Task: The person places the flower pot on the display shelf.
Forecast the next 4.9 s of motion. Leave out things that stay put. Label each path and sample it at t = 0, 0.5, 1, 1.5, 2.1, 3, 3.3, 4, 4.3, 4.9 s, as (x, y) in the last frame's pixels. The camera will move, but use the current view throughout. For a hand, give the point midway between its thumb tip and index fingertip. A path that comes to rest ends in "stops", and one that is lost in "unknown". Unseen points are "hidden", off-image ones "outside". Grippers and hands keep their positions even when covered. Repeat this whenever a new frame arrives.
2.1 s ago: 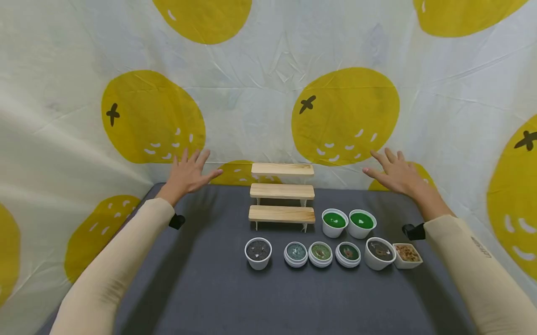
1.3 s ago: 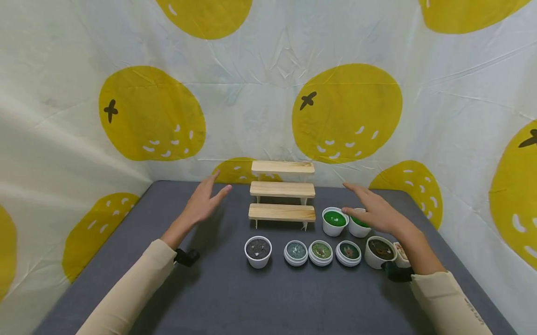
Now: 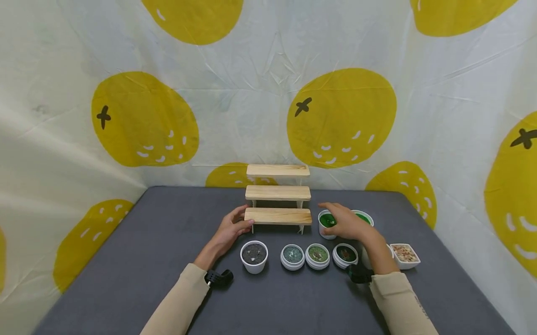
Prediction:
round white pot with green filling: (328, 223) (328, 224) (325, 223) (327, 214) (319, 212) (289, 182) (282, 171) (269, 159) (266, 158) (261, 157)
right hand: (325, 219) (328, 224) (325, 221) (327, 210) (319, 207) (291, 176) (286, 165) (272, 154) (269, 153) (266, 155)

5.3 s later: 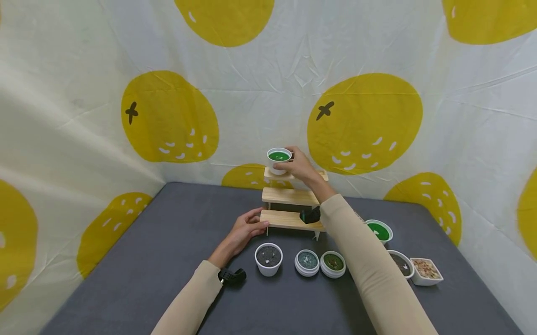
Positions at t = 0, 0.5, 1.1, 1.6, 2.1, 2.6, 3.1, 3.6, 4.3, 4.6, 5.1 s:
right hand: (284, 159) (283, 160) (282, 161) (292, 160) (328, 170) (366, 197) (375, 210) (385, 217) (383, 224) (381, 226) (380, 230)

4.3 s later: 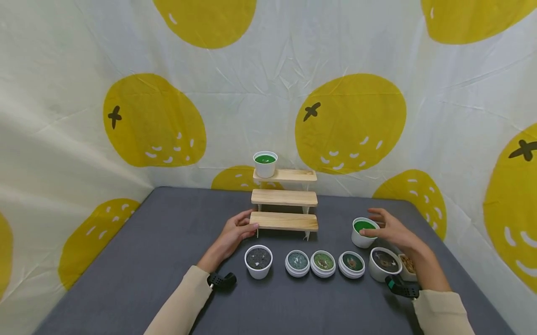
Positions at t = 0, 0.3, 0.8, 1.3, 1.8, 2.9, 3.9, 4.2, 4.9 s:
round white pot with green filling: (364, 232) (365, 232) (365, 232) (365, 232) (366, 222) (342, 188) (317, 170) (315, 166) (311, 162)
right hand: (371, 222) (370, 224) (369, 228) (368, 229) (370, 219) (345, 183) (320, 165) (319, 162) (317, 158)

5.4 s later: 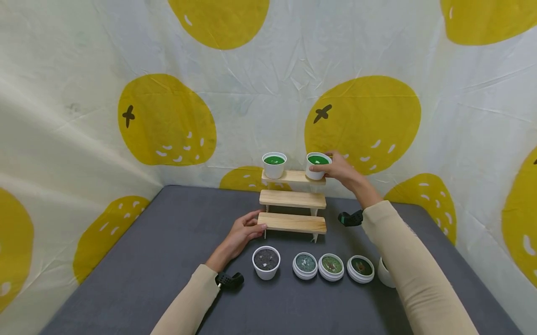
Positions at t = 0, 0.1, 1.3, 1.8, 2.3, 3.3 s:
right hand: (319, 164) (318, 164) (317, 170) (339, 174) (358, 198) (394, 231)

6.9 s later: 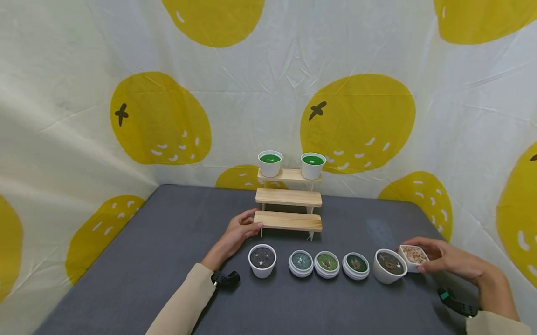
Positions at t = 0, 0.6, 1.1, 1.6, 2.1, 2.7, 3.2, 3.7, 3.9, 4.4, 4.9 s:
square white pot with pebbles: (414, 258) (415, 249) (416, 241) (415, 233) (408, 224) (385, 211) (348, 187) (311, 181) (303, 181) (289, 181) (277, 185)
right hand: (416, 256) (418, 247) (420, 238) (419, 230) (411, 222) (388, 210) (349, 188) (313, 182) (304, 182) (292, 182) (280, 186)

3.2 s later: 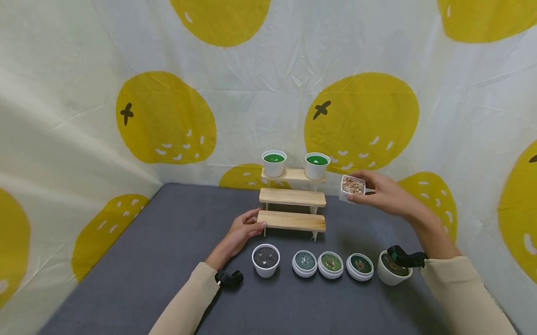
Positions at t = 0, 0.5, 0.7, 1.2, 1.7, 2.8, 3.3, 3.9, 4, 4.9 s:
square white pot with pebbles: (352, 188) (315, 182) (307, 182) (293, 181) (281, 185) (275, 187) stops
right hand: (353, 189) (317, 182) (308, 182) (296, 182) (284, 186) (278, 186) stops

